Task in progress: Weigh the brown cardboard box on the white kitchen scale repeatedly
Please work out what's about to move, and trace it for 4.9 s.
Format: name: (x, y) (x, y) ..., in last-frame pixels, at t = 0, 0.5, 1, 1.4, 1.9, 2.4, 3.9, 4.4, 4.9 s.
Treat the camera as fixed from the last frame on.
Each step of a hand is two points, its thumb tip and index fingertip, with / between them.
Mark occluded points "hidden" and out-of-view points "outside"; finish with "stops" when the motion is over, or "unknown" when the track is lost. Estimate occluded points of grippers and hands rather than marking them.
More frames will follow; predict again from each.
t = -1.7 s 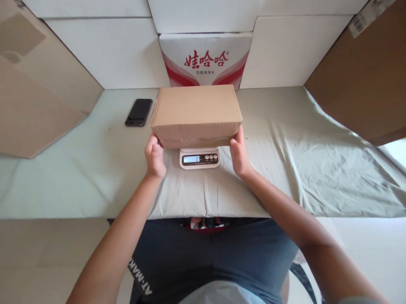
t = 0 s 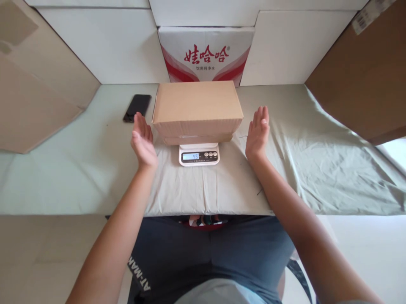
brown cardboard box: (198, 113) (198, 113) (198, 113) (198, 113) (198, 113) (198, 113) (194, 78) (197, 90) (197, 93)
left hand: (130, 133)/(139, 113) (131, 126)/(145, 111) (132, 126)/(146, 112) (134, 128)/(146, 110) (138, 126)/(147, 111) (142, 128)/(150, 110) unknown
right hand: (261, 120)/(261, 100) (264, 116)/(258, 105) (263, 116)/(256, 104) (258, 118)/(251, 104) unknown

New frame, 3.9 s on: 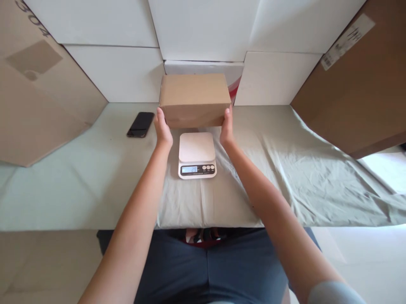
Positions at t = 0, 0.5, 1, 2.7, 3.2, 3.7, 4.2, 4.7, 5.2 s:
brown cardboard box: (194, 101) (196, 109) (196, 111) (197, 111) (195, 111) (195, 99) (197, 124) (196, 129) (196, 130)
right hand: (229, 106)/(222, 93) (227, 112)/(218, 105) (224, 114)/(218, 107) (224, 114)/(220, 108) unknown

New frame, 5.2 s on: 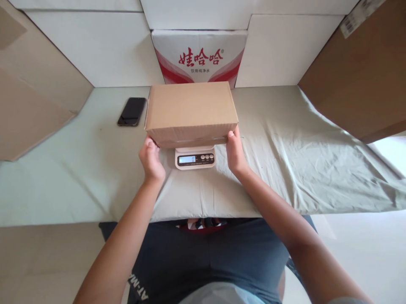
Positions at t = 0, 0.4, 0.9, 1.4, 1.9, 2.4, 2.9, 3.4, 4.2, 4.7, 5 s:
left hand: (151, 140)/(159, 136) (152, 140)/(160, 139) (152, 139)/(160, 137) (144, 139)/(151, 128) (126, 134)/(140, 123) (136, 128)/(148, 121) (136, 126)/(148, 119) (137, 126)/(146, 117) (135, 125)/(148, 118) stops
right hand: (229, 130)/(225, 109) (229, 128)/(224, 110) (230, 128)/(225, 109) (237, 128)/(234, 108) (245, 122)/(241, 111) (241, 122)/(234, 113) (241, 122)/(235, 114) (241, 120)/(233, 115) stops

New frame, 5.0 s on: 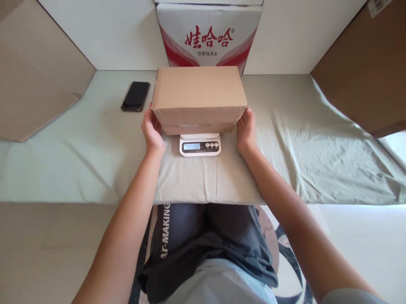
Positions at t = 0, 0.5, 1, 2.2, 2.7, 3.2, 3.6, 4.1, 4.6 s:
left hand: (138, 108)/(155, 101) (141, 106)/(152, 99) (137, 106)/(154, 100) (140, 105)/(159, 114) (144, 108)/(160, 116) (146, 107)/(159, 116) (147, 108)/(158, 116) (149, 109)/(160, 116) (155, 113)/(165, 114)
right hand: (248, 108)/(238, 103) (248, 108)/(239, 104) (248, 108)/(238, 103) (247, 107)/(236, 104) (247, 108)/(236, 106) (246, 108)/(235, 106) (247, 108)/(235, 103) (248, 106)/(233, 101) (248, 107)/(227, 99)

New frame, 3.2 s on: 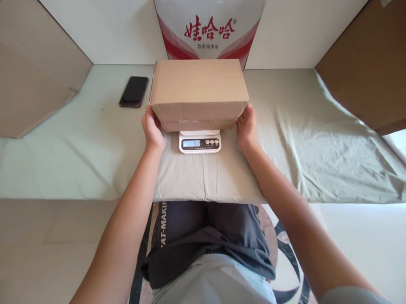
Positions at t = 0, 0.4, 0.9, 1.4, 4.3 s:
brown cardboard box: (199, 95) (199, 95) (199, 95) (200, 95) (198, 74)
left hand: (143, 102)/(157, 112) (144, 103)/(157, 112) (147, 104)/(158, 111) (153, 108)/(163, 110) (152, 79)/(161, 72)
right hand: (247, 103)/(236, 101) (249, 103)/(236, 99) (249, 101)/(233, 96) (249, 101)/(227, 93) (237, 76)/(229, 66)

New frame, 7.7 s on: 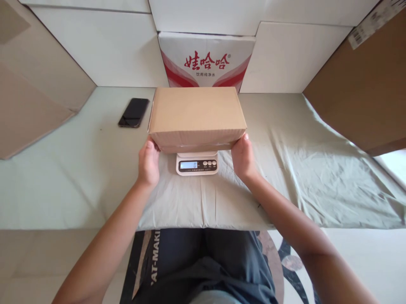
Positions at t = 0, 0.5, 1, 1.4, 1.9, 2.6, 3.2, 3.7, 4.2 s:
left hand: (147, 139)/(163, 127) (151, 138)/(164, 126) (150, 138)/(163, 124) (137, 135)/(149, 118) (137, 127)/(152, 118) (136, 127)/(153, 118) (136, 128)/(153, 118) (135, 128)/(154, 119) (136, 132)/(154, 118)
right hand: (246, 132)/(224, 123) (246, 130)/(225, 125) (246, 132)/(223, 122) (254, 131)/(244, 113) (251, 128)/(245, 118) (250, 128)/(244, 118) (249, 128)/(243, 118) (250, 127)/(242, 119) (249, 128)/(238, 120)

